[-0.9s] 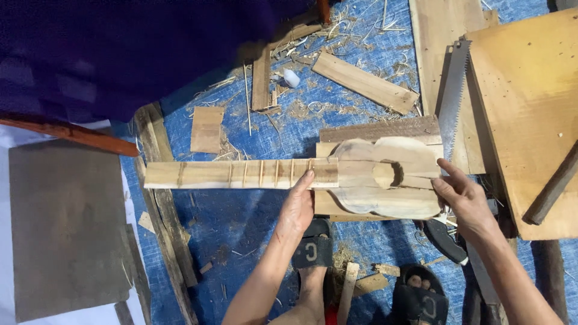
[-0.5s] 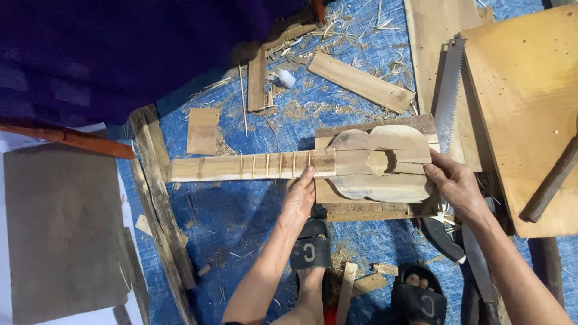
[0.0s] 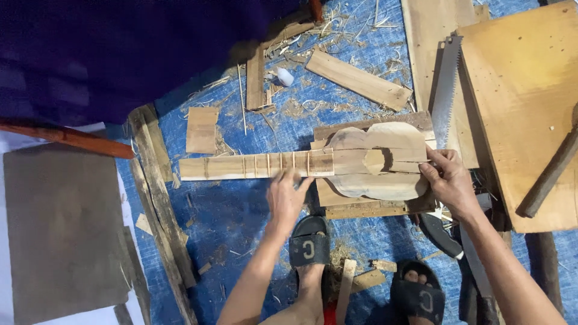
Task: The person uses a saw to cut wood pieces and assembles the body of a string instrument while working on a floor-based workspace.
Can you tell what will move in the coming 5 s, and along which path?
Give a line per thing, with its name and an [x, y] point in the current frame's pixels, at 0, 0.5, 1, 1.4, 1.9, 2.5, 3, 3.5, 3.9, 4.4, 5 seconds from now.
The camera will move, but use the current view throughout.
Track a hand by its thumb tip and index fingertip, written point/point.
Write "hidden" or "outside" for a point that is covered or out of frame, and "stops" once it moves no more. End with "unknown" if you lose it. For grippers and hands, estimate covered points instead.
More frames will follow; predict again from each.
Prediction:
left hand: [314, 183]/[303, 181] [299, 185]/[297, 153] [301, 195]/[295, 162] [300, 193]/[293, 161] [303, 195]/[294, 161] [326, 192]/[319, 154] [324, 191]/[317, 157] [353, 206]/[349, 159] [372, 208]/[376, 167] [330, 195]/[319, 197] [327, 179]/[323, 178]
right hand: [423, 168]/[424, 147] [422, 166]/[424, 148] [421, 164]/[422, 149] [421, 164]/[421, 162] [419, 166]/[419, 155] [418, 163]/[415, 160] [418, 163]/[417, 161] [418, 164]/[417, 160] [420, 167]/[423, 147] [426, 164]/[427, 144] [420, 167]/[420, 153]

